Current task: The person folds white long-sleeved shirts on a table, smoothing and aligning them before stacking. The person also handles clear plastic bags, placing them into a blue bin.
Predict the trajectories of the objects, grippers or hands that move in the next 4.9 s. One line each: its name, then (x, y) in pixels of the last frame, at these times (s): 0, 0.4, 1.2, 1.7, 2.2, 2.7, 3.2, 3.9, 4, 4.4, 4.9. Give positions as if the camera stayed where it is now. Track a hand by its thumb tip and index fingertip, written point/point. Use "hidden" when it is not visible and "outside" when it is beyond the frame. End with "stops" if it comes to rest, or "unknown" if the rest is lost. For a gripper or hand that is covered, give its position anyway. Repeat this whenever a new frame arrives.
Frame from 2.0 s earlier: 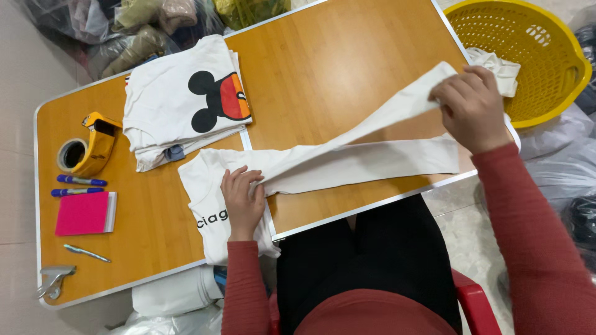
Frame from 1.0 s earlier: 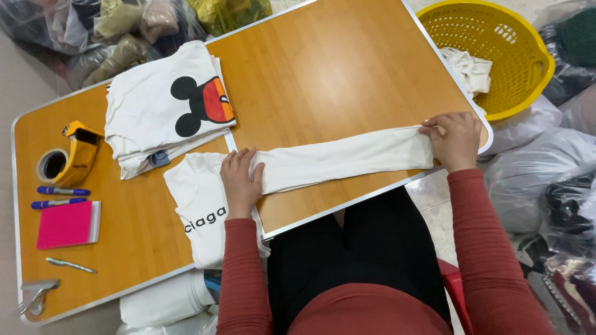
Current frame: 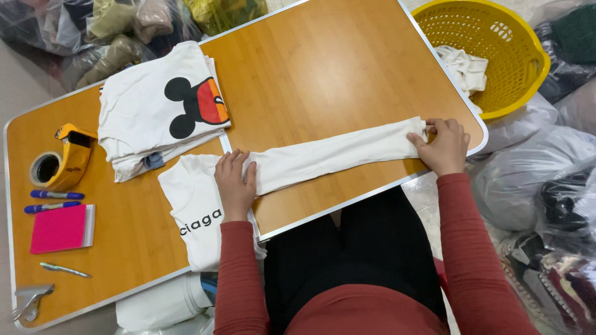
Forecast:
white Balenciaga long-sleeved shirt: (247, 183) (248, 184) (247, 183) (246, 184) (250, 190) (267, 182) (294, 164) (280, 181) (269, 174) (254, 179) (251, 180)
left hand: (253, 165)/(247, 155) (255, 166)/(249, 156) (256, 166)/(250, 158) (269, 171)/(265, 161) (305, 191)/(291, 165) (272, 186)/(258, 163) (307, 163)/(289, 138) (224, 189)/(248, 141) (205, 198)/(219, 147) (174, 171)/(179, 150) (139, 187)/(133, 173)
right hand: (411, 136)/(428, 127) (423, 135)/(442, 127) (417, 116)/(424, 113) (416, 131)/(442, 135) (419, 132)/(434, 125) (457, 126)/(466, 124) (489, 137)/(508, 123) (251, 106)/(261, 76) (191, 170)/(185, 118) (296, 130)/(292, 126) (278, 182)/(264, 161)

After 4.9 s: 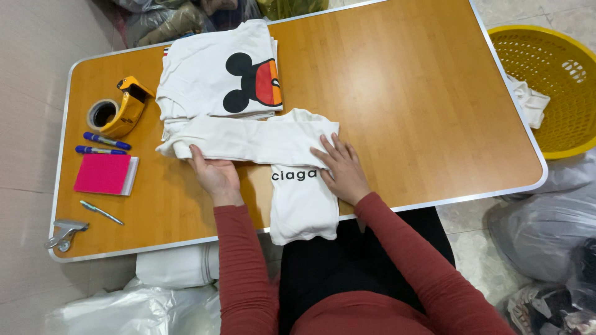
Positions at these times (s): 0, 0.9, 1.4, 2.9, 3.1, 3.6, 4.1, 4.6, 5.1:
white Balenciaga long-sleeved shirt: (293, 163) (304, 165) (318, 165) (312, 174) (311, 174) (310, 171) (356, 160) (382, 156) (381, 158)
left hand: (189, 146)/(185, 133) (261, 130)/(254, 118) (315, 166)/(314, 138) (303, 143)/(288, 134) (306, 145)/(295, 127) (343, 179)/(307, 157) (373, 188)/(375, 150) (384, 203)/(384, 168) (362, 187)/(358, 160)
right hand: (319, 170)/(311, 147) (332, 147)/(319, 140) (389, 123)/(356, 117) (333, 124)/(327, 110) (328, 140)/(326, 130) (321, 143)/(330, 122) (393, 149)/(402, 148) (432, 156)/(444, 146) (422, 154)/(438, 149)

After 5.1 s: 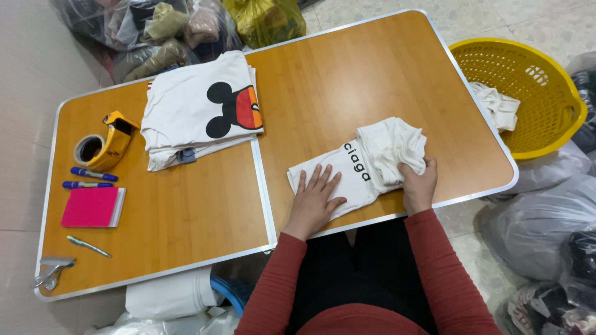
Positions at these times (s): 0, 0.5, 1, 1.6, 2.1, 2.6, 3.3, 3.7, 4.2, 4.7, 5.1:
white Balenciaga long-sleeved shirt: (361, 169) (327, 177) (323, 176) (314, 175) (323, 174) (323, 176) (287, 186) (279, 193) (222, 200) (151, 211) (166, 191)
left hand: (345, 199)/(339, 173) (291, 168)/(307, 164) (302, 184)/(285, 161) (352, 185)/(325, 160) (344, 194)/(334, 167) (339, 193)/(335, 167) (305, 191)/(295, 170) (335, 195)/(318, 170) (263, 198)/(258, 181) (202, 207)/(195, 187) (327, 172)/(315, 150)
right hand: (400, 162)/(415, 156) (344, 206)/(331, 188) (325, 228)/(317, 200) (325, 192)/(321, 163) (343, 180)/(339, 162) (333, 190)/(338, 162) (335, 192)/(337, 169) (337, 193)/(336, 170) (336, 194)/(336, 172) (336, 192)/(339, 169) (336, 183)/(343, 156)

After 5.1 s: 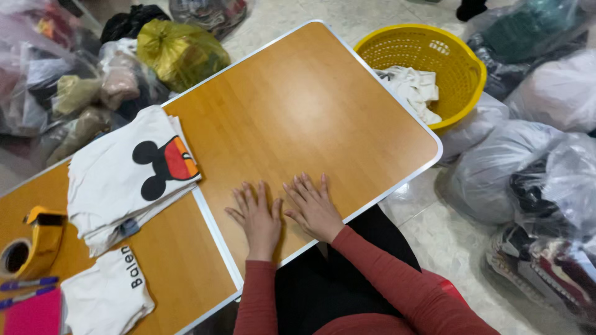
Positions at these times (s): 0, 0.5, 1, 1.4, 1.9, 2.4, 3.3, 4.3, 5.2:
white shirt with small black logo: (412, 90) (412, 90) (412, 90) (412, 90) (412, 90) (407, 70) (385, 52) (324, 141) (330, 145)
left hand: (278, 200)/(261, 183) (336, 161)/(327, 140) (354, 145)/(341, 124) (382, 115)/(369, 96) (414, 57)/(405, 56) (419, 52)/(410, 57) (277, 147)/(249, 128) (308, 202)/(300, 181) (308, 203)/(301, 183)
right hand: (287, 210)/(287, 182) (339, 155)/(345, 135) (362, 141)/(373, 123) (397, 115)/(399, 100) (404, 105)/(403, 98) (408, 112)/(412, 108) (320, 152)/(315, 135) (315, 189)/(323, 159) (316, 188)/(322, 161)

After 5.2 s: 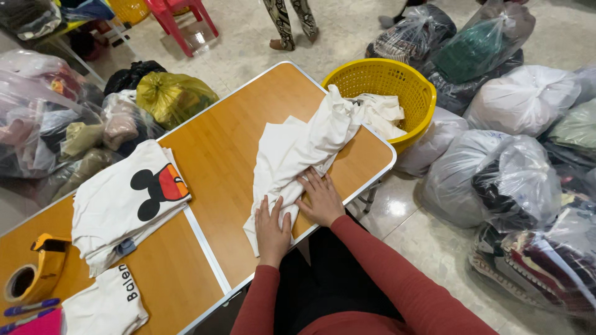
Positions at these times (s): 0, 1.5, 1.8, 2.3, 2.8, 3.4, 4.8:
white shirt with small black logo: (298, 158) (290, 205) (295, 208) (292, 210) (274, 231) (259, 237) (254, 234)
left hand: (288, 214)/(281, 197) (281, 257)/(276, 243) (278, 248)/(267, 229) (270, 243)/(255, 226) (240, 240)/(223, 225) (236, 240)/(220, 225) (232, 242)/(224, 232)
right hand: (296, 201)/(299, 176) (331, 223)/(321, 211) (339, 238)/(333, 222) (316, 221)/(322, 211) (350, 270)/(354, 261) (337, 264)/(326, 251) (274, 206)/(273, 185)

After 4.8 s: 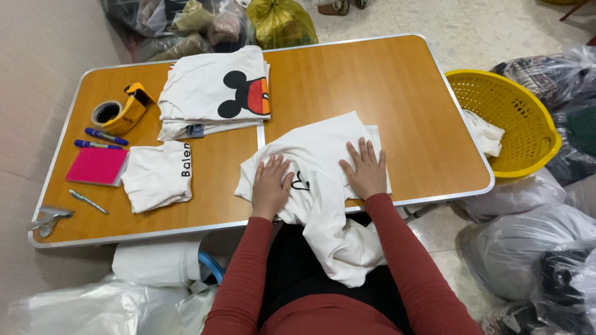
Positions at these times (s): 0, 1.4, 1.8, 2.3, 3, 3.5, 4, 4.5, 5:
white shirt with small black logo: (317, 177) (285, 184) (283, 183) (272, 192) stops
clear plastic bag: hidden hidden hidden outside (170, 293) (108, 329) (108, 334) outside outside
pack of clear plastic bags: (84, 310) (84, 310) (84, 310) (84, 310) (84, 310) (84, 310) outside outside outside
left hand: (292, 174)/(288, 162) (247, 216)/(247, 206) outside outside (230, 296)/(231, 284) outside outside outside outside
right hand: (342, 163)/(350, 144) (260, 179)/(263, 156) (254, 180)/(254, 151) (225, 248)/(212, 226) (203, 265)/(204, 255) (182, 303)/(167, 281) (180, 320)/(168, 290) outside/(121, 329) (164, 326)/(167, 316)

